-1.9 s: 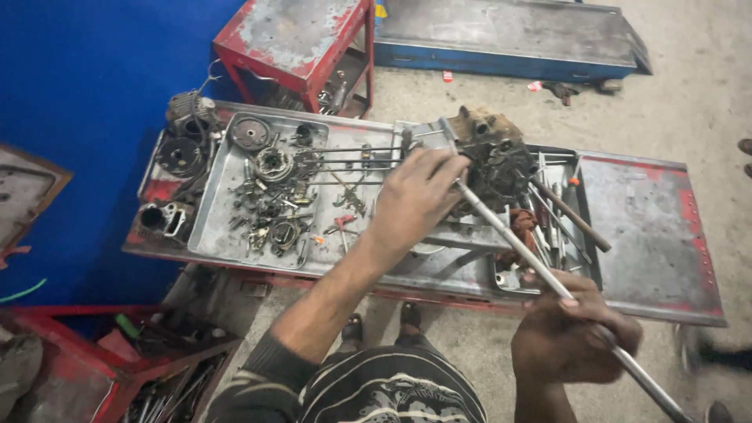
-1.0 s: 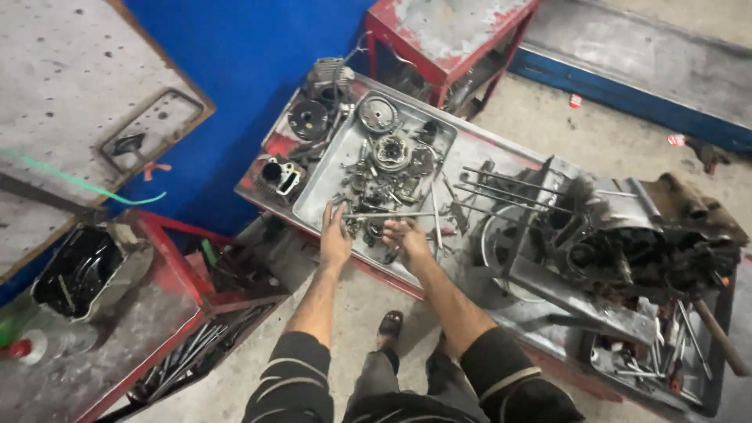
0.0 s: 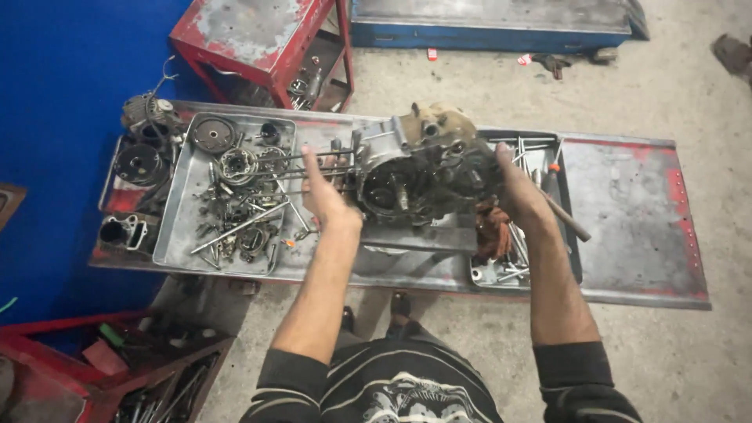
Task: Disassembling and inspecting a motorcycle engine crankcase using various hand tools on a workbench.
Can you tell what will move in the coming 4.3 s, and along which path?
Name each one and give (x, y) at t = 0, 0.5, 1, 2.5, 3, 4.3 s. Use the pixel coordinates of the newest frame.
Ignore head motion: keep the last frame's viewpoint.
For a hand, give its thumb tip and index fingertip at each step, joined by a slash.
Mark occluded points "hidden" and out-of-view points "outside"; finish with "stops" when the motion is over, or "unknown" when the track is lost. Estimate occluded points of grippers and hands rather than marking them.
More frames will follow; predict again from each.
hollow crankcase half with long studs: (425, 135) (427, 138) (431, 164) (416, 182) (415, 178) (423, 168)
crankcase half with crankshaft and gears: (425, 179) (428, 181) (432, 206) (419, 231) (419, 227) (416, 223)
left hand: (306, 157)/(318, 178) (306, 155)/(317, 167) (303, 155)/(314, 147) (279, 184)/(315, 186) (280, 176)/(314, 173) (264, 193)/(291, 180)
right hand: (488, 134)/(479, 158) (484, 144)/(470, 164) (503, 183)/(477, 202) (477, 214)/(486, 179) (476, 201)/(483, 197) (280, 171)/(293, 163)

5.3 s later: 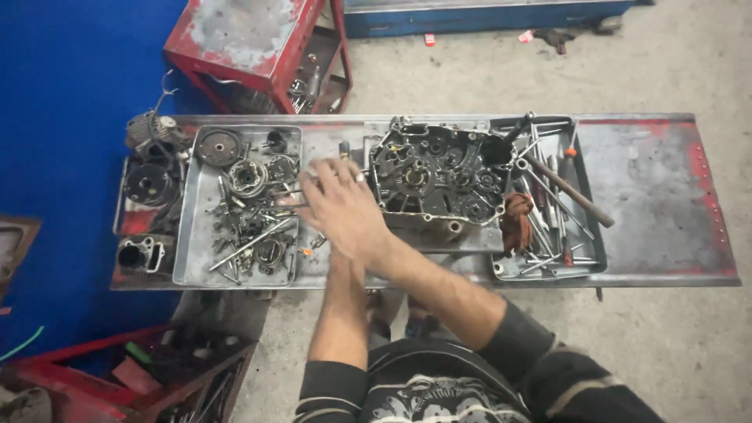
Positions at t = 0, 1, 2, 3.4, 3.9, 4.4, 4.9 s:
hollow crankcase half with long studs: (437, 174) (435, 180) (433, 150) (433, 142) (430, 141) (435, 135) (434, 135)
crankcase half with crankshaft and gears: (437, 228) (439, 233) (440, 195) (439, 188) (429, 190) stops
left hand: (284, 219)/(317, 186) (289, 217)/(341, 199) (312, 173)/(349, 184) (308, 164)/(332, 181) (310, 155)/(334, 193) (309, 161)/(330, 203) (311, 164)/(329, 202)
right hand: (298, 208)/(302, 177) (501, 207)/(504, 174) (529, 141)/(512, 158) (506, 183)/(498, 142) (502, 182)/(498, 168) (509, 181)/(502, 168) (508, 184)/(501, 171)

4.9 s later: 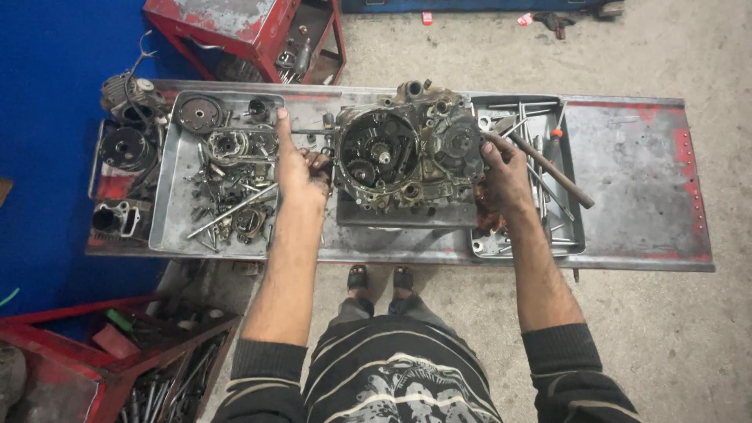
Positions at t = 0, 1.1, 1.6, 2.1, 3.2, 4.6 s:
hammer with wooden handle: (548, 166) (548, 166) (548, 166) (562, 135) (590, 184) (516, 203)
red-orange rag: (488, 211) (488, 211) (488, 211) (488, 211) (557, 167) (540, 193)
left hand: (277, 106)/(297, 151) (294, 110)/(303, 143) (285, 109)/(298, 139) (528, 236)/(542, 216) (552, 156)/(549, 170) (265, 120)/(217, 124)
right hand: (483, 146)/(478, 135) (491, 152)/(494, 136) (508, 159)/(508, 156) (549, 176)/(556, 167) (544, 228)/(548, 229) (488, 187)/(488, 197)

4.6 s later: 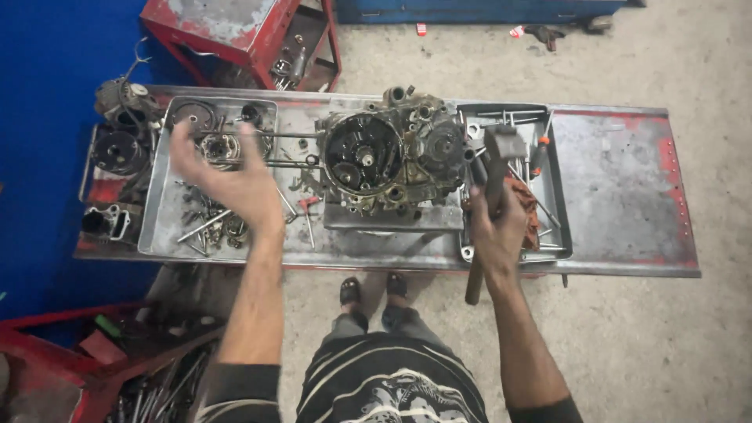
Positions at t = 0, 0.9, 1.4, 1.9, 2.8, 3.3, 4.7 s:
hollow crankcase half with long studs: (399, 101) (405, 103) (403, 103) (404, 104) (405, 144) (399, 151) (404, 152)
crankcase half with crankshaft and gears: (394, 155) (401, 157) (399, 155) (398, 157) (403, 198) stops
hammer with wooden handle: (490, 200) (483, 186) (463, 229) (463, 229) (463, 229) (463, 229) (448, 152)
left hand: (255, 123)/(208, 127) (257, 120)/(269, 152) (265, 123)/(273, 148) (257, 115)/(272, 138) (242, 157)/(289, 154) (251, 171)/(293, 170) (319, 181)/(318, 151)
right hand: (474, 190)/(475, 201) (475, 153)/(473, 159) (480, 181)/(478, 188) (467, 129)/(467, 155) (502, 82)/(460, 87) (487, 73)/(449, 89) (468, 199)/(455, 160)

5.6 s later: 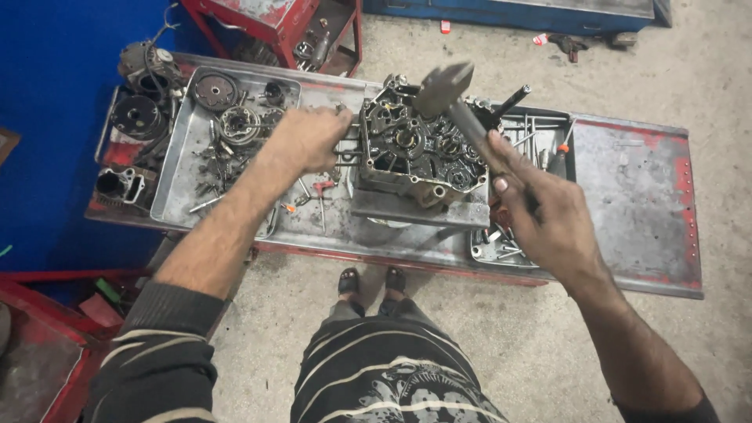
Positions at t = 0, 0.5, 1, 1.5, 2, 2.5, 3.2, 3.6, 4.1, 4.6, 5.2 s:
hollow crankcase half with long studs: (423, 143) (426, 136) (430, 130) (432, 130) (431, 132) (436, 131) (440, 122) (443, 116) (449, 120) (473, 66) (489, 69)
crankcase half with crankshaft and gears: (417, 193) (417, 188) (419, 183) (422, 184) (421, 187) (424, 189) (420, 160) stops
hammer with wooden handle: (476, 135) (501, 155) (507, 147) (568, 123) (518, 151) (504, 233) (508, 243) stops
left hand: (326, 153)/(334, 133) (328, 153)/(333, 130) (331, 146)/(334, 125) (333, 151)/(332, 131) (329, 153)/(330, 133) (333, 156)/(330, 136) (330, 159)/(330, 145) (332, 164)/(333, 144) (340, 158)/(334, 139) (349, 146)/(348, 115) (335, 143)/(351, 110)
right hand: (506, 187)/(494, 138) (529, 204)/(521, 160) (535, 198)/(529, 149) (554, 187)/(565, 135) (532, 198)/(526, 156) (499, 227)/(504, 228) (474, 187)/(504, 121) (484, 187)/(509, 116) (479, 189)/(511, 117) (514, 145)/(556, 61) (564, 146)/(584, 74)

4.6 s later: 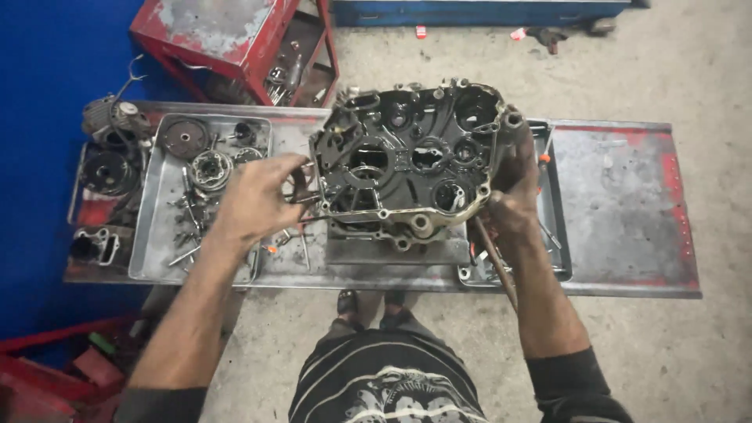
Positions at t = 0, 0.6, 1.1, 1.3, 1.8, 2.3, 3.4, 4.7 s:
hollow crankcase half with long studs: (411, 159) (414, 190) (155, 247) (26, 293) (104, 261) (116, 255) (170, 249) (170, 249)
left hand: (313, 208)/(309, 177) (289, 223)/(301, 190) (188, 321)/(157, 291) (164, 336)/(138, 320) (196, 274)/(205, 277) (214, 278)/(222, 293) (386, 280)/(386, 272) (374, 197)/(368, 175)
right hand: (477, 205)/(513, 113) (523, 218)/(539, 135) (344, 178)/(330, 141) (173, 221)/(167, 173) (229, 297)/(234, 280) (272, 300)/(284, 286) (459, 242)/(460, 230) (489, 108)/(492, 102)

